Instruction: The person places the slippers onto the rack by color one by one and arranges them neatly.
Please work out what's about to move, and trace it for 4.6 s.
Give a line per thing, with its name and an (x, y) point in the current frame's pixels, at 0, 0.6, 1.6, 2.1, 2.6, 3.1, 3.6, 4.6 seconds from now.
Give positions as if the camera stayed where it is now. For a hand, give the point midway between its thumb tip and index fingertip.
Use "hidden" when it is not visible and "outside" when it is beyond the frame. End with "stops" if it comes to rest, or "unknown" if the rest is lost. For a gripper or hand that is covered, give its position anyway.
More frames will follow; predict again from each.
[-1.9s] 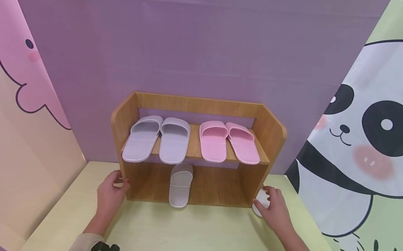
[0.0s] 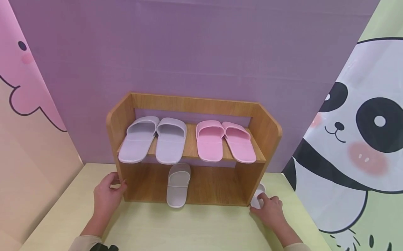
white slipper: (258, 197) (262, 194) (272, 181) (279, 175) (284, 172) (285, 173) (278, 175) (241, 184)
right hand: (260, 200) (264, 200) (272, 193) (276, 190) (278, 189) (278, 189) (272, 193) (246, 203)

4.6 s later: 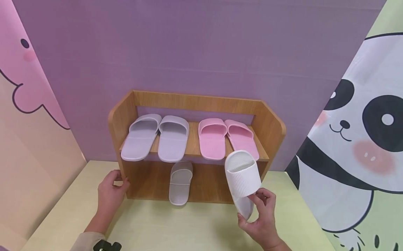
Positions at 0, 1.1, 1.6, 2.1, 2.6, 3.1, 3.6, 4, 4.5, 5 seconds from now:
white slipper: (243, 183) (210, 194) (205, 193) (207, 187) (212, 183) (210, 181) (209, 180) (207, 180) (205, 180) (203, 180)
right hand: (249, 202) (226, 210) (223, 210) (223, 203) (224, 197) (221, 193) (218, 191) (215, 188) (212, 189) (208, 189)

